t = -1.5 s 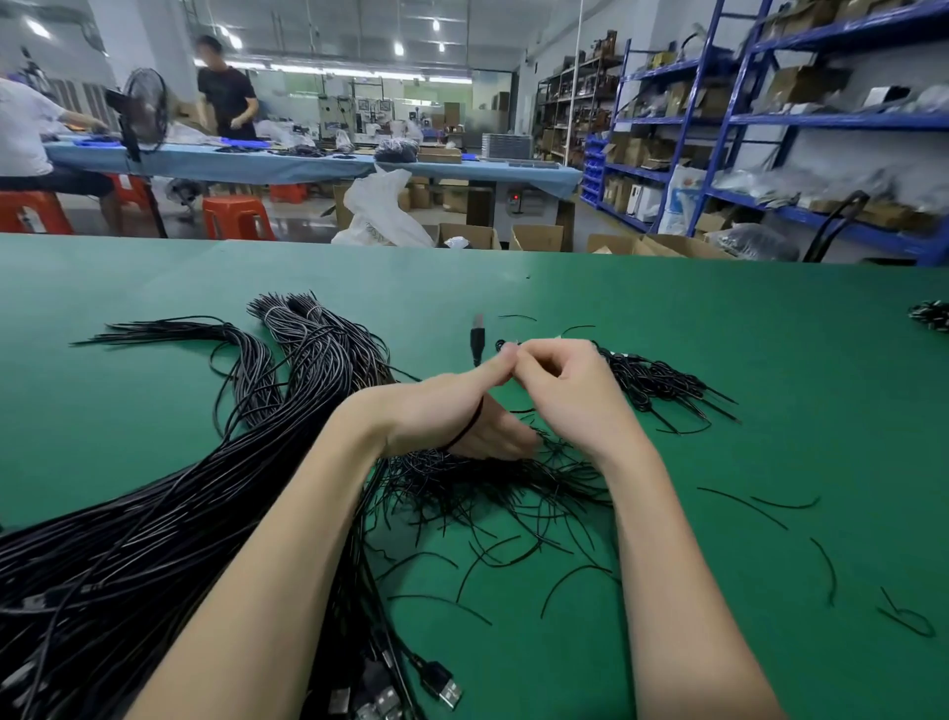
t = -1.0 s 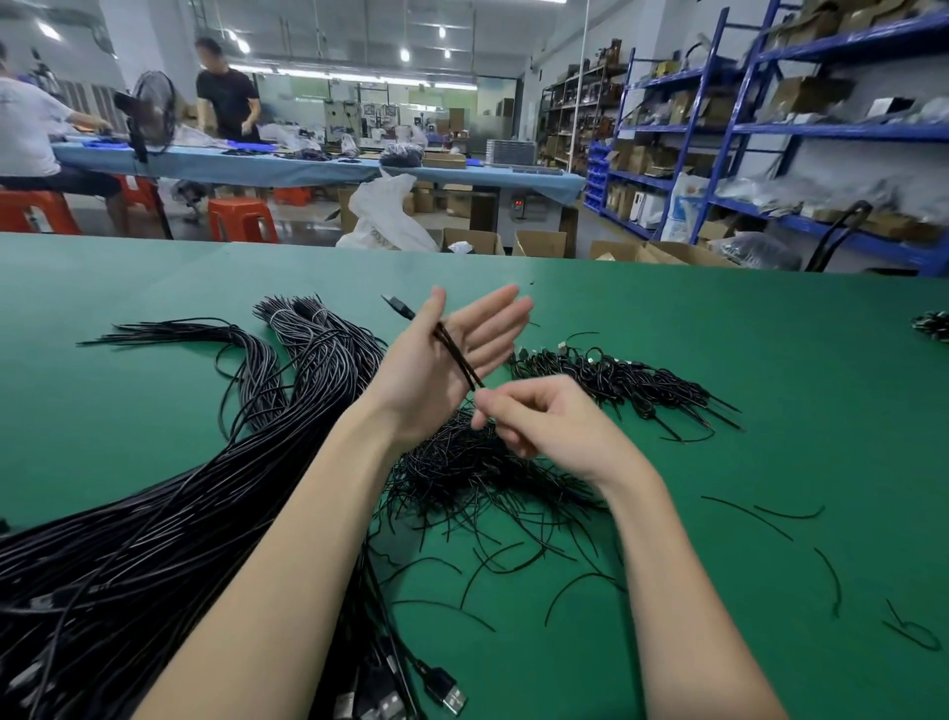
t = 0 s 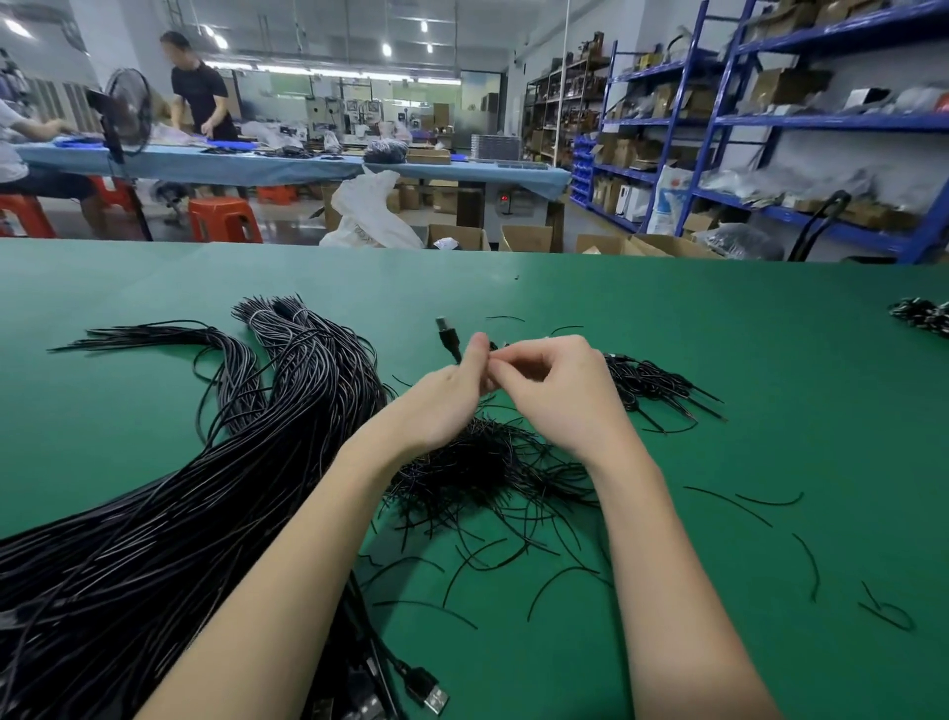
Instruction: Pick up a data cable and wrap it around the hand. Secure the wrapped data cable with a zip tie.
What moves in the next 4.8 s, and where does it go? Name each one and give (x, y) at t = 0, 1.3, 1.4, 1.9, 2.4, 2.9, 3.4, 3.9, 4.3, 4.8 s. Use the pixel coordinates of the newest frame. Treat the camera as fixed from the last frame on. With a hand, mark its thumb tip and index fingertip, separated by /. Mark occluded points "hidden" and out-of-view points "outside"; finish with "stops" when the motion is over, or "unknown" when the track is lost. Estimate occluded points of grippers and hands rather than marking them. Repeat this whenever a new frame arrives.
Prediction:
black USB data cable: (461, 361) (465, 376) (466, 392) (475, 405) (458, 379) (458, 367) (468, 388) (492, 403) (502, 405) (526, 385)
left hand: (486, 331)/(511, 366) (471, 314)/(541, 332) (486, 330)/(559, 362) (500, 357)/(533, 403) (462, 320)/(516, 348) (455, 306)/(513, 332) (502, 358)/(535, 383) (534, 401)/(536, 443) (540, 410)/(533, 450) (544, 380)/(538, 418)
right hand: (492, 362)/(479, 377) (492, 420)/(497, 458) (491, 441)/(499, 463) (510, 347)/(506, 358) (496, 371)/(490, 371) (491, 366)/(486, 375) (524, 356)/(537, 382) (497, 327)/(496, 353) (514, 327)/(515, 364) (553, 323)/(547, 369)

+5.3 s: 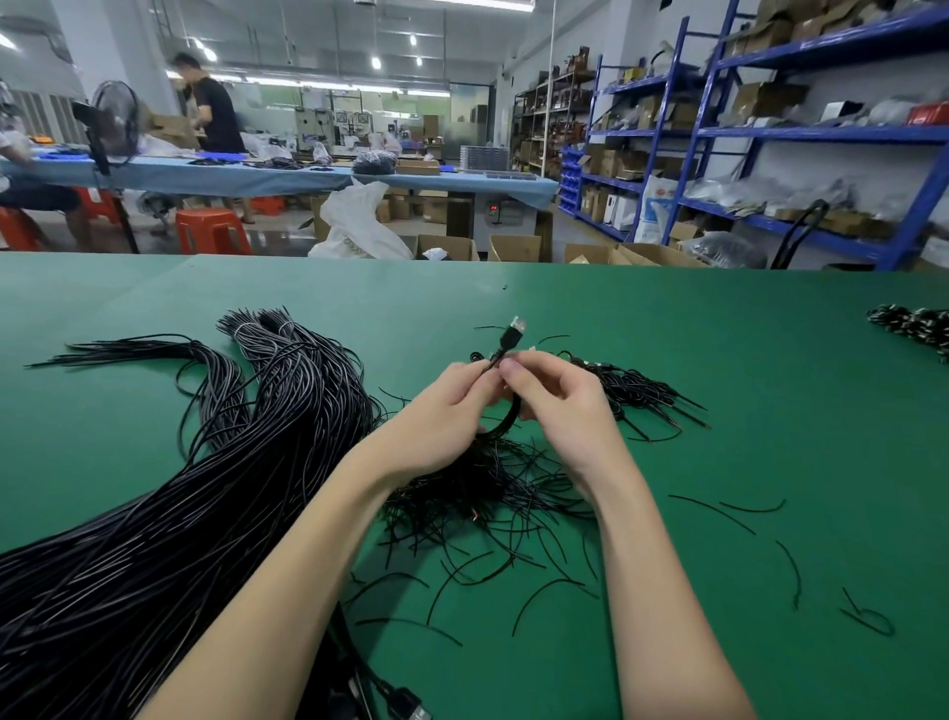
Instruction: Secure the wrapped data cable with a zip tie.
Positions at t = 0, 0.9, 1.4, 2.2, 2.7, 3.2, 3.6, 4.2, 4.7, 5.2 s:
black USB data cable: (503, 392) (504, 407) (491, 410) (441, 387) (462, 395) (474, 414) (484, 431) (502, 460) (471, 385) (474, 380)
black twist tie: hidden hidden hidden (484, 432) (474, 399) (490, 399) (481, 409) (486, 447) (483, 382) (486, 375)
left hand: (505, 364)/(534, 388) (510, 400)/(516, 428) (496, 403)/(509, 427) (428, 388)/(449, 400) (472, 377)/(470, 406) (488, 375)/(476, 411) (474, 370)/(467, 396) (491, 438)/(474, 442) (480, 383)/(470, 390) (484, 383)/(479, 379)
right hand: (503, 367)/(494, 368) (507, 363)/(526, 413) (502, 366)/(504, 404) (488, 429)/(489, 434) (471, 394)/(468, 406) (488, 399)/(497, 412) (476, 409)/(473, 417) (478, 470)/(473, 474) (490, 379)/(480, 384) (495, 389)/(482, 379)

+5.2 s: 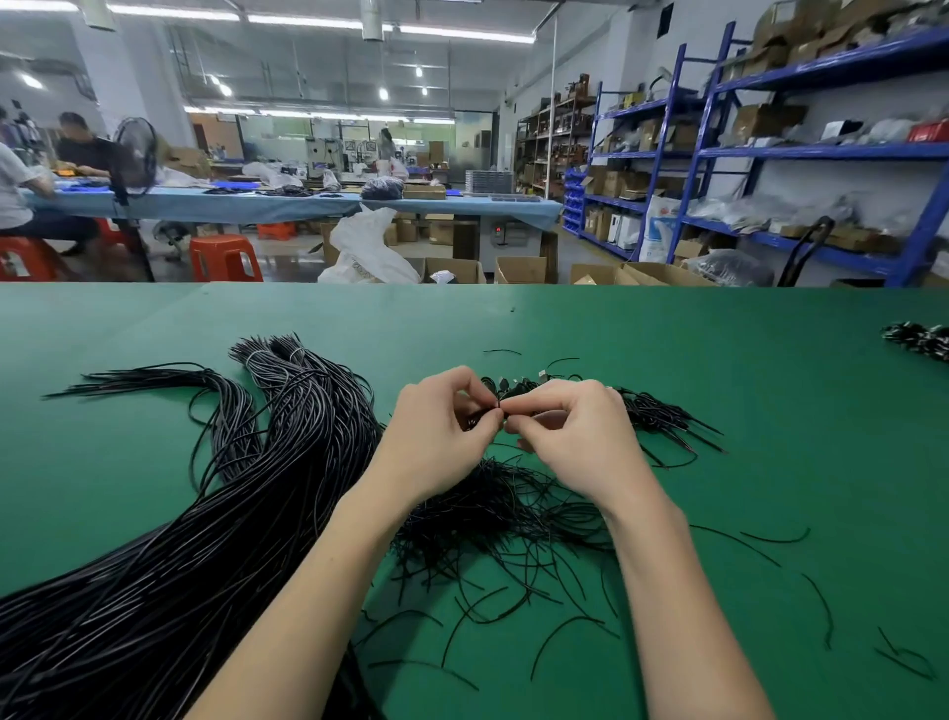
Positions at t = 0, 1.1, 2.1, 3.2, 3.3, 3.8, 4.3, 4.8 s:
black USB data cable: (488, 410) (490, 415) (512, 449) (467, 406) (464, 404) (472, 419) (466, 417) (476, 415)
black twist tie: (500, 405) (492, 421) (500, 458) (476, 409) (471, 406) (480, 424) (474, 420) (483, 429)
left hand: (497, 412)/(493, 409) (487, 428)/(498, 412) (503, 465)/(519, 443) (476, 412)/(473, 396) (470, 407)/(471, 400) (476, 426)/(486, 414) (469, 418)/(481, 415) (477, 428)/(485, 409)
right hand: (509, 419)/(495, 408) (495, 417)/(496, 421) (502, 472)/(492, 471) (493, 405)/(489, 408) (481, 407)/(481, 409) (485, 412)/(483, 441) (478, 428)/(481, 422) (477, 425)/(479, 431)

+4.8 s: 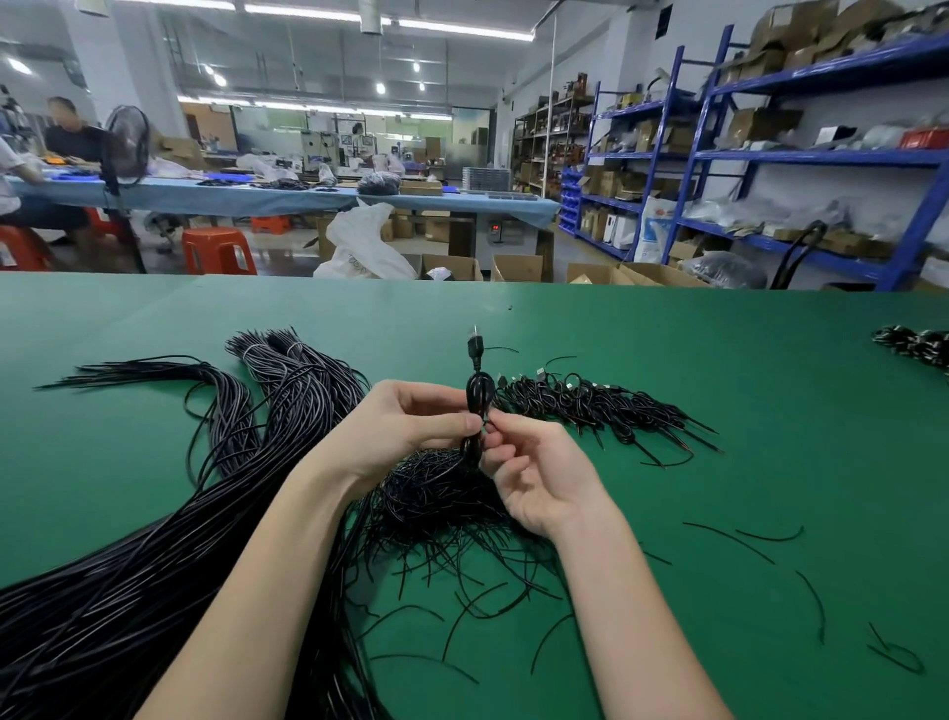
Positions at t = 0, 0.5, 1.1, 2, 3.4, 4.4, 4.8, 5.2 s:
black USB data cable: (477, 411) (466, 405) (465, 411) (457, 400) (483, 447) (449, 421) stops
black twist tie: (483, 425) (474, 410) (474, 412) (458, 403) (484, 447) hidden hidden hidden
left hand: (478, 424)/(486, 405) (466, 415)/(472, 394) (474, 414)/(470, 403) (472, 404)/(464, 395) (492, 435)/(478, 436) (443, 368)/(459, 400) (437, 361)/(453, 400) (461, 372)/(455, 411)
right hand: (478, 421)/(480, 427) (482, 411)/(474, 425) (481, 424)/(474, 415) (473, 443)/(471, 447) (478, 476)/(465, 462) (463, 456)/(435, 452) (479, 446)/(477, 454) (466, 455)/(458, 465)

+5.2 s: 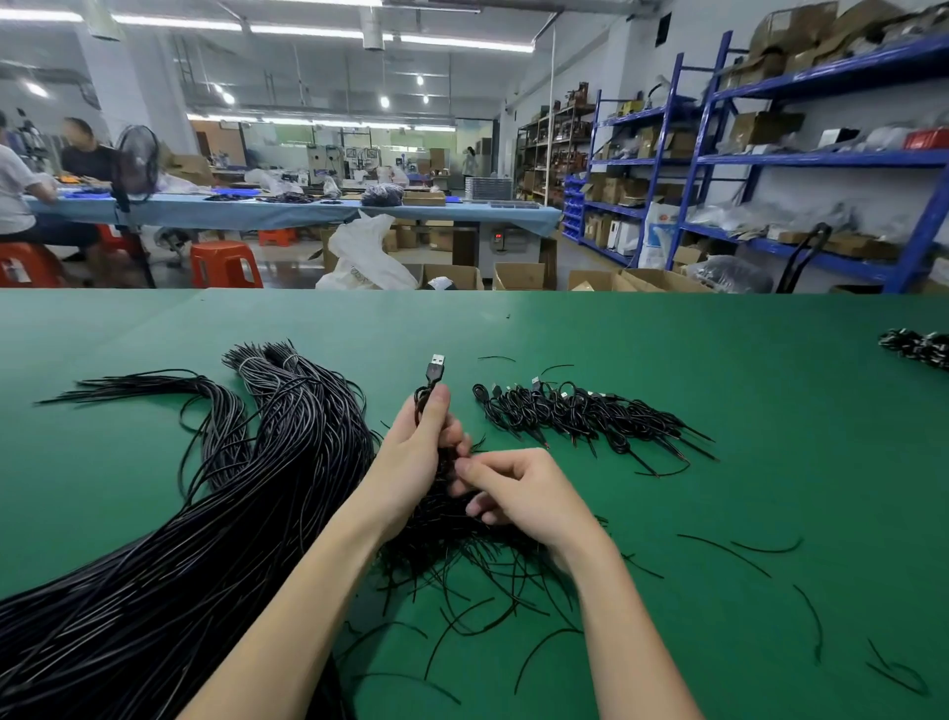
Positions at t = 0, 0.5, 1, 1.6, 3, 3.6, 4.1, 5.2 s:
black USB data cable: (433, 430) (483, 426) (499, 449) (481, 430) (474, 434) (459, 427) (457, 420) (457, 414)
black twist tie: hidden hidden hidden (487, 429) (482, 435) (467, 430) (468, 420) (460, 421)
left hand: (448, 384)/(443, 424) (491, 439)/(495, 428) (508, 428)/(531, 441) (485, 416)/(476, 407) (479, 440)/(502, 432) (465, 423)/(483, 424) (461, 417)/(480, 411) (464, 412)/(472, 407)
right hand: (454, 468)/(447, 478) (468, 422)/(486, 410) (506, 399)/(476, 422) (488, 434)/(494, 423) (490, 442)/(488, 433) (468, 451)/(471, 436) (473, 422)/(469, 431) (459, 436)/(460, 436)

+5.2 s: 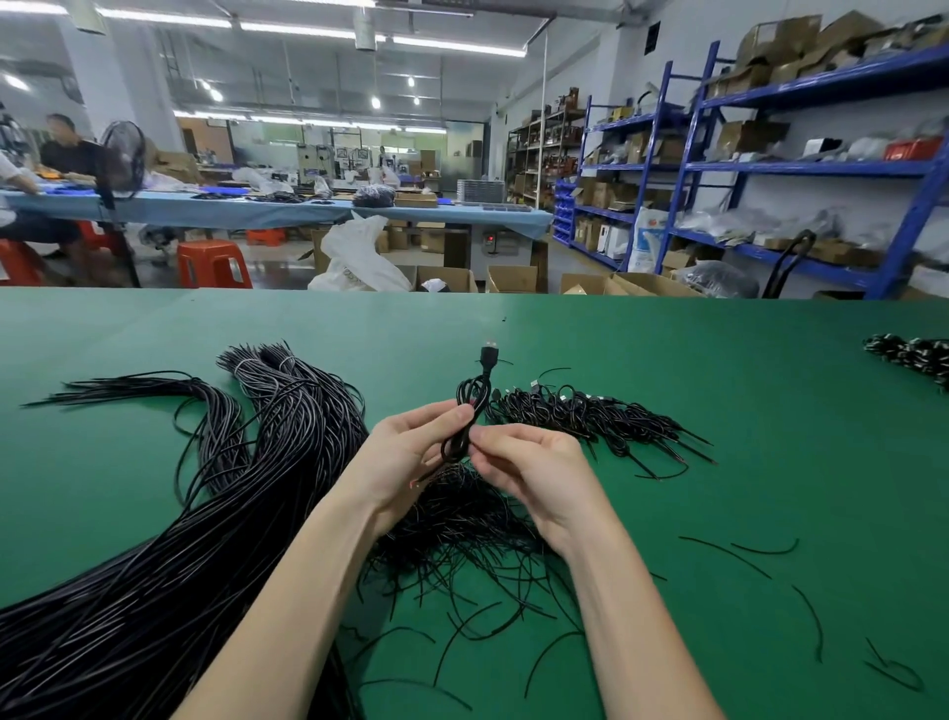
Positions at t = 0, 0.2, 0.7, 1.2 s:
black USB data cable: (466, 417) (465, 424) (450, 431) (464, 393)
black twist tie: (469, 425) (471, 424) (450, 432) (466, 395)
left hand: (473, 416)/(479, 411) (472, 416)/(469, 409) (457, 421)/(443, 414) (472, 388)/(457, 393)
right hand: (468, 439)/(469, 440) (477, 425)/(487, 438) (450, 485)/(461, 489) (554, 448)/(537, 458)

